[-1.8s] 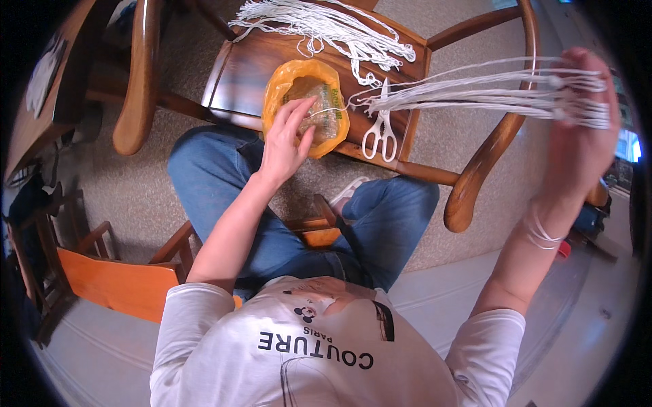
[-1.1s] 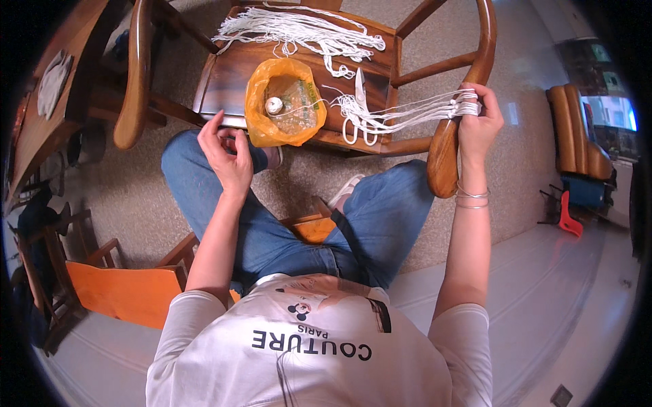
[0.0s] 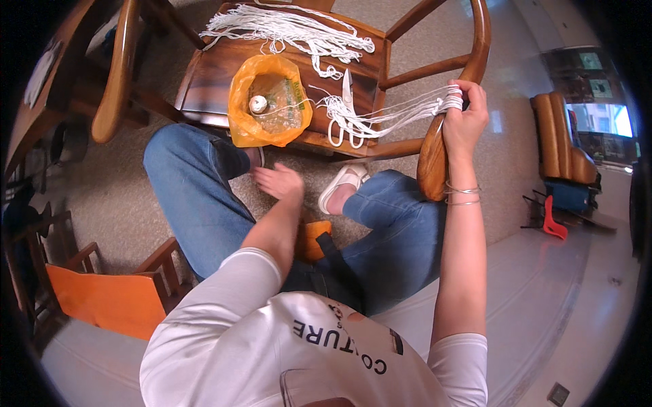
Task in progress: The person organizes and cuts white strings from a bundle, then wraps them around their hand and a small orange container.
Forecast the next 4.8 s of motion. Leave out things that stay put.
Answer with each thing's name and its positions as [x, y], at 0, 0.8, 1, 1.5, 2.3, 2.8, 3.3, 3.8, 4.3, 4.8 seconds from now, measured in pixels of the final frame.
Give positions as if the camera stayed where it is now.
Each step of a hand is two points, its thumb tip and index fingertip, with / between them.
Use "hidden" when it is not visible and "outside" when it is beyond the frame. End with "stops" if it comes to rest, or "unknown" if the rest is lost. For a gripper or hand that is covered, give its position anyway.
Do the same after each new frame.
bundle of knotted white strings: [405, 115] [403, 113] [398, 110] [399, 112] [408, 114] [459, 64] [493, 66] [508, 31] outside outside
left hand: [277, 164]/[257, 168] [342, 186]/[342, 181] [343, 199]/[342, 180] [332, 196]/[331, 192] [316, 202]/[318, 195] [407, 21]/[407, 3] outside/[440, 17] [364, 24]/[361, 50] [313, 46]/[328, 54] [291, 48]/[303, 49]
right hand: [453, 88]/[453, 86] [451, 87]/[453, 86] [448, 82]/[449, 80] [450, 85]/[451, 85] [443, 84]/[444, 84] [493, 4]/outside outside unknown

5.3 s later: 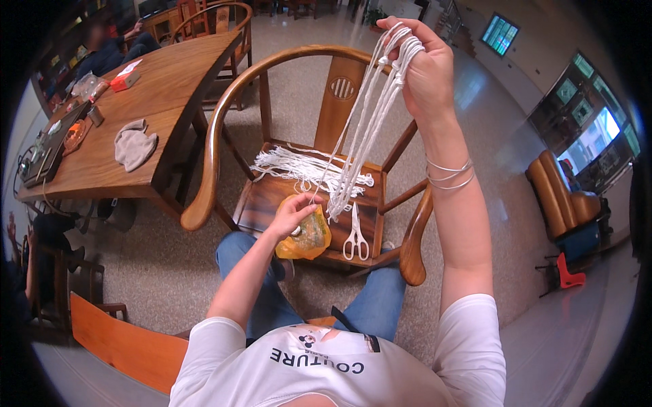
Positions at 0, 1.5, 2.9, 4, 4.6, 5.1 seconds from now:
bundle of knotted white strings: [377, 112] [371, 107] [380, 115] [448, 185] [406, 218] [393, 240]
orange bag-lined container: [304, 232] [304, 232] [304, 232] [303, 229] [319, 258] [332, 286]
left hand: [315, 207]/[320, 202] [306, 210]/[305, 205] [300, 210]/[303, 208] [251, 164]/[251, 159] [242, 118]/[242, 113] [256, 133]/[256, 128]
right hand: [394, 28]/[383, 21] [384, 24]/[374, 26] [402, 27]/[386, 31] [477, 138]/[468, 134] [404, 197]/[400, 192] [390, 219]/[385, 215]

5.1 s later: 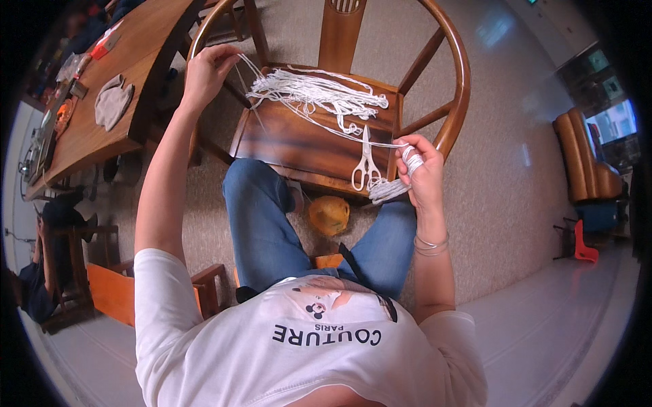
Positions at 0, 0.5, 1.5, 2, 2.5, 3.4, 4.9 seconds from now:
bundle of knotted white strings: [405, 173] [390, 197] [344, 207] [338, 207] [337, 188] [461, 153] [494, 197]
left hand: [236, 56]/[236, 51] [231, 20]/[239, 10] unknown
right hand: [403, 147]/[397, 142] [395, 180]/[392, 179] [305, 198]/[303, 188] [299, 207]/[292, 203] [334, 172]/[330, 171] [497, 119]/[495, 108] [518, 151]/[524, 131]

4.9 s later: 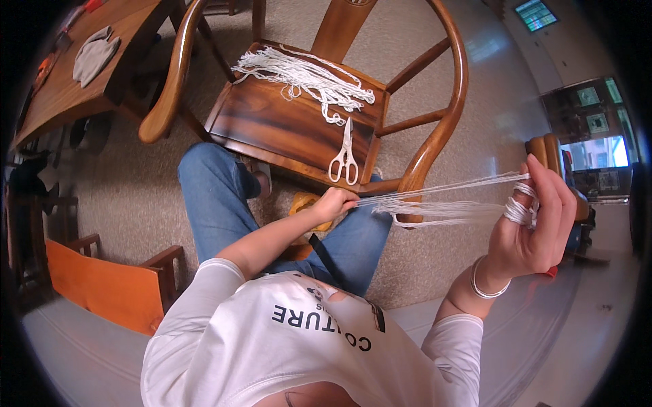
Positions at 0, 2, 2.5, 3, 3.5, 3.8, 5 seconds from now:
bundle of knotted white strings: [479, 207] [302, 222] [266, 224] [314, 197] [377, 173] [466, 182] [499, 163]
small white string spool: hidden hidden [311, 228] [317, 232] [298, 231] [298, 225] hidden
right hand: [523, 172]/[535, 157] [269, 207]/[265, 191] [255, 221]/[248, 213] [301, 188]/[294, 178] [379, 160]/[376, 143] [492, 150]/[495, 125] [560, 130]/[563, 102]

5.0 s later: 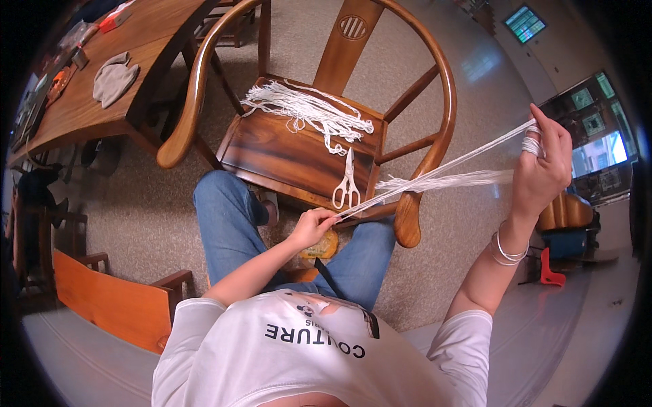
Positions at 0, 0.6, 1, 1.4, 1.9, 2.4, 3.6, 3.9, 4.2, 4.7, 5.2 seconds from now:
bundle of knotted white strings: [484, 175] [473, 176] [463, 175] [457, 172] [453, 164] [424, 160] [379, 210] [377, 217] [360, 214] [334, 214] [341, 212]
left hand: [335, 219]/[337, 219] [312, 223]/[315, 222] [314, 223]/[317, 224] [316, 221]/[317, 222] [317, 222]/[321, 216] [388, 139]/[404, 134] [345, 180]/[339, 188] [341, 184]/[336, 191] [335, 184]/[335, 186] [329, 192]/[329, 189] [326, 194]/[330, 196]
right hand: [535, 134]/[533, 107] [513, 128]/[511, 123] [501, 126]/[500, 124] [500, 123]/[501, 123] [478, 125]/[480, 123] [430, 130]/[432, 127] [367, 200]/[357, 195] [365, 210]/[348, 202] [352, 202]/[342, 184] [340, 205]/[340, 184] [341, 201]/[342, 195]

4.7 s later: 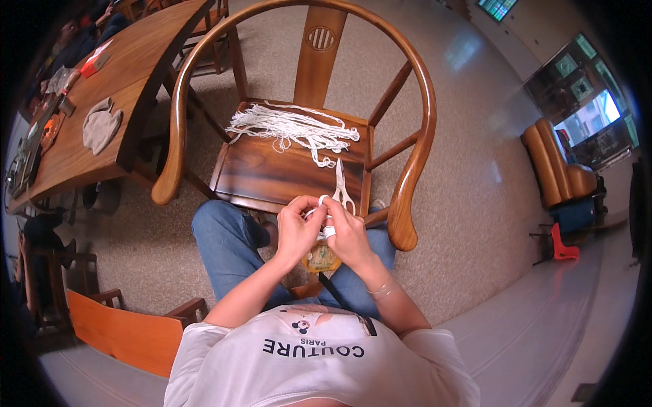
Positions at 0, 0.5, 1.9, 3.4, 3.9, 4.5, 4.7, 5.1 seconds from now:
bundle of knotted white strings: [327, 228] [334, 226] [346, 247] [335, 228] [335, 227] [337, 231] [330, 233] [330, 229]
left hand: [320, 207]/[320, 204] [317, 210]/[321, 211] [310, 209]/[312, 216] [319, 212]/[319, 212] [321, 222]/[325, 220] [314, 215]/[313, 216] [316, 218]/[314, 217] [317, 218]/[319, 218]
right hand: [331, 219]/[327, 199] [331, 215]/[331, 209] [336, 249]/[316, 226] [336, 220]/[333, 212] [331, 219]/[329, 213] [333, 226]/[329, 215] [329, 227]/[324, 216] [329, 221]/[329, 213]

